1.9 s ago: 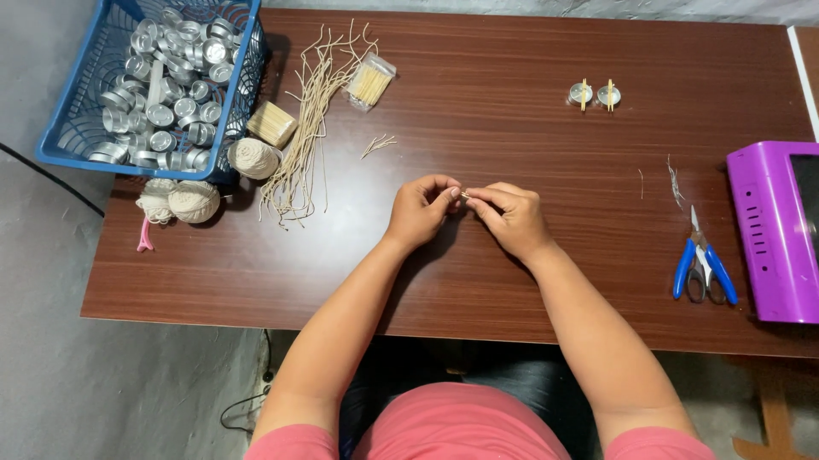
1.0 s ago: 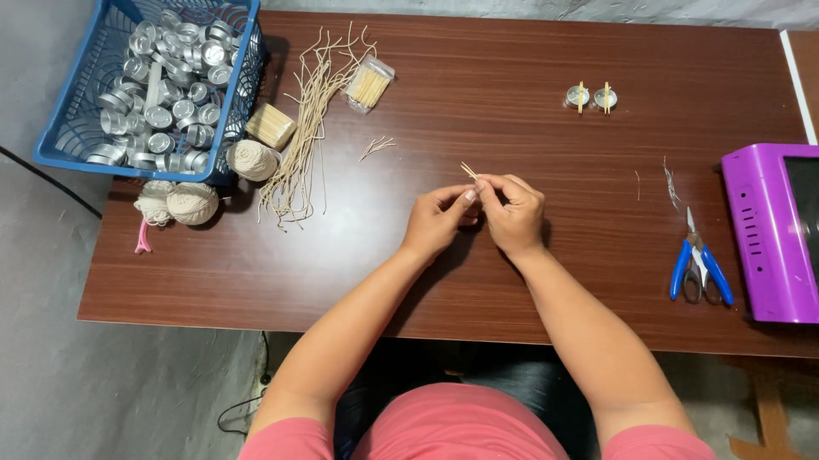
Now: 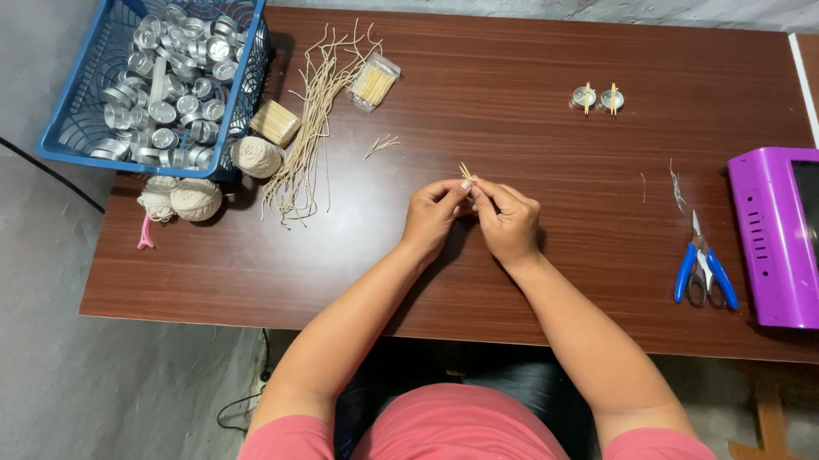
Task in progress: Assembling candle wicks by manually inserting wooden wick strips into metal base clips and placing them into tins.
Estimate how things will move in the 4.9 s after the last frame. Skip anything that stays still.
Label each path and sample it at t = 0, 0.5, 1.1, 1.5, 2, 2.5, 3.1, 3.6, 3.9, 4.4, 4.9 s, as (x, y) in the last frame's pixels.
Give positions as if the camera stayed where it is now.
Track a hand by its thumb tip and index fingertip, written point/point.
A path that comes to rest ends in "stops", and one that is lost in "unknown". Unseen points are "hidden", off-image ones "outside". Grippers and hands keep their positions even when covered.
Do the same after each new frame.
pair of wooden sticks with wick: (467, 176) (465, 177) (464, 176) (464, 177) (481, 191) (483, 202) (483, 203) (483, 191) stops
left hand: (472, 182)/(475, 182) (466, 184)/(467, 183) (469, 186)/(472, 186) (467, 183)/(470, 186) (477, 199)/(483, 206) (485, 204)/(489, 210) (484, 207)/(489, 210) (479, 201)/(484, 207) stops
right hand: (476, 186)/(470, 180) (474, 190)/(470, 186) (475, 193)/(473, 190) (473, 199)/(476, 198) (489, 188)/(481, 179) (485, 191)/(484, 199) (483, 190)/(484, 201) (484, 198)/(488, 172) (485, 198)/(486, 171) (481, 197)/(478, 191) (483, 194)/(480, 193)

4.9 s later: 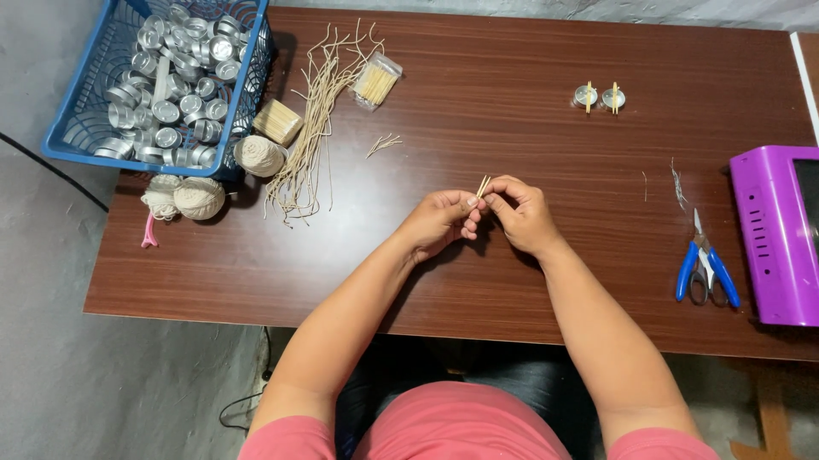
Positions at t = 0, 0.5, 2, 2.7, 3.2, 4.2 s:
pair of wooden sticks with wick: (482, 188) (486, 200) (488, 191) (498, 209) (498, 218) (498, 221)
left hand: (477, 198)/(483, 206) (482, 205)/(485, 213) (482, 202)/(488, 213) (490, 219)/(493, 230) (490, 226)/(490, 237) (489, 226)/(489, 236)
right hand: (485, 193)/(481, 192) (488, 191)/(483, 196) (639, 195)/(631, 186) (504, 204)/(493, 196) (496, 224)/(485, 220) (502, 226)/(493, 221)

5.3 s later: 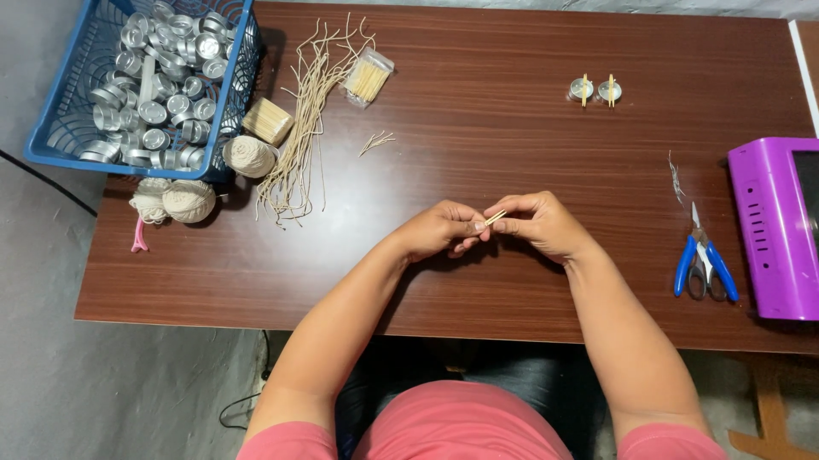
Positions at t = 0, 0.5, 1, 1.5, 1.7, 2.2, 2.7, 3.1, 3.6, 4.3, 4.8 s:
pair of wooden sticks with wick: (493, 220) (490, 216) (490, 214) (489, 206) (489, 202) (486, 199) (482, 193) (481, 195) (492, 226) (486, 199) (483, 218)
left hand: (484, 228)/(484, 239) (484, 225)/(484, 236) (482, 222)/(484, 233) (484, 214)/(489, 224) (483, 214)/(487, 204) (481, 209)/(490, 199) (475, 203)/(481, 200) (470, 202)/(475, 199) (486, 229)/(491, 226) (474, 203)/(479, 204) (476, 219)/(478, 218)
right hand: (488, 231)/(484, 218) (485, 226)/(481, 215) (486, 220)/(484, 214) (490, 209)/(491, 205) (491, 206)/(491, 203) (492, 203)/(494, 200) (490, 203)/(488, 202) (487, 208)/(485, 205) (495, 213)/(493, 214) stops

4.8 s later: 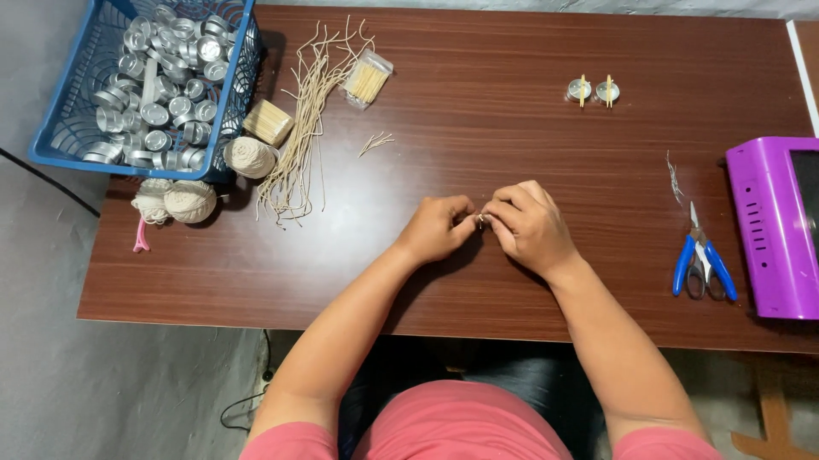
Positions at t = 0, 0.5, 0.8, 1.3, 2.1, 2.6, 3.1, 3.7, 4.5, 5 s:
pair of wooden sticks with wick: (481, 218) (491, 232) (498, 232) (489, 206) (488, 207) (489, 211) (492, 223) (482, 225) stops
left hand: (474, 219)/(477, 218) (480, 238)/(485, 232) (488, 242)/(491, 238) (475, 211)/(481, 212) (478, 211)/(482, 210) (479, 212)/(484, 215) (478, 223)/(478, 232) (476, 222)/(475, 227) stops
right hand: (488, 214)/(487, 211) (497, 224)/(497, 232) (504, 228)/(503, 235) (511, 203)/(502, 188) (487, 209)/(484, 211) (491, 220)/(484, 202) (488, 226)/(484, 222) (484, 226)/(480, 223) stops

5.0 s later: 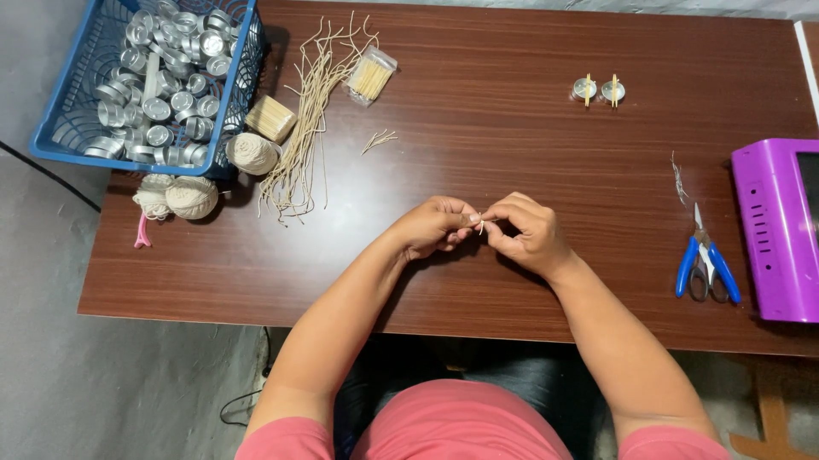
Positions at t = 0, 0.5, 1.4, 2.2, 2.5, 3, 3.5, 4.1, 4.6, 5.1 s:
pair of wooden sticks with wick: (482, 224) (480, 224) (490, 206) (486, 204) (492, 205) (488, 210) (484, 215) (487, 211) stops
left hand: (477, 218)/(477, 224) (477, 219)/(476, 223) (479, 208)/(480, 214) (474, 207)/(478, 209) (484, 211)/(488, 207) stops
right hand: (484, 220)/(483, 219) (481, 223)/(484, 220) (484, 212)/(482, 207) (488, 214)/(486, 199) (498, 198)/(496, 196) (493, 202)/(492, 200) (488, 209)/(486, 204) (492, 204)/(489, 202) (493, 204)/(493, 193) (494, 204)/(493, 197)

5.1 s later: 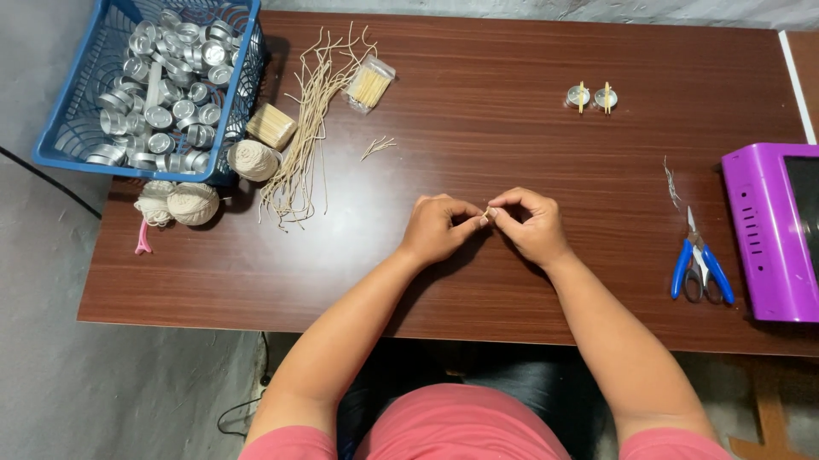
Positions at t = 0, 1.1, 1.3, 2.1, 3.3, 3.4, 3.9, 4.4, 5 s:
pair of wooden sticks with wick: (486, 213) (487, 205) (477, 190) (501, 179) (497, 181) (496, 180) (505, 176) (503, 184) (502, 187)
small round metal tin: hidden hidden hidden hidden (160, 51) (184, 27) (428, 145) (464, 206) (466, 209)
left hand: (485, 221)/(485, 217) (483, 219)/(487, 214) (478, 205)/(481, 197) (476, 203)/(474, 183) (159, 47)/(151, 51) (166, 25)/(175, 25) (414, 144)/(423, 135) (463, 195)/(463, 191) (477, 228)/(466, 198)
right hand: (491, 209)/(490, 202) (492, 199)/(493, 185) (497, 200)/(495, 192) (497, 198)/(492, 204) (496, 199)/(489, 204) (494, 198)/(488, 203) (506, 195)/(501, 200) (503, 203)/(498, 208) (503, 207)/(499, 213)

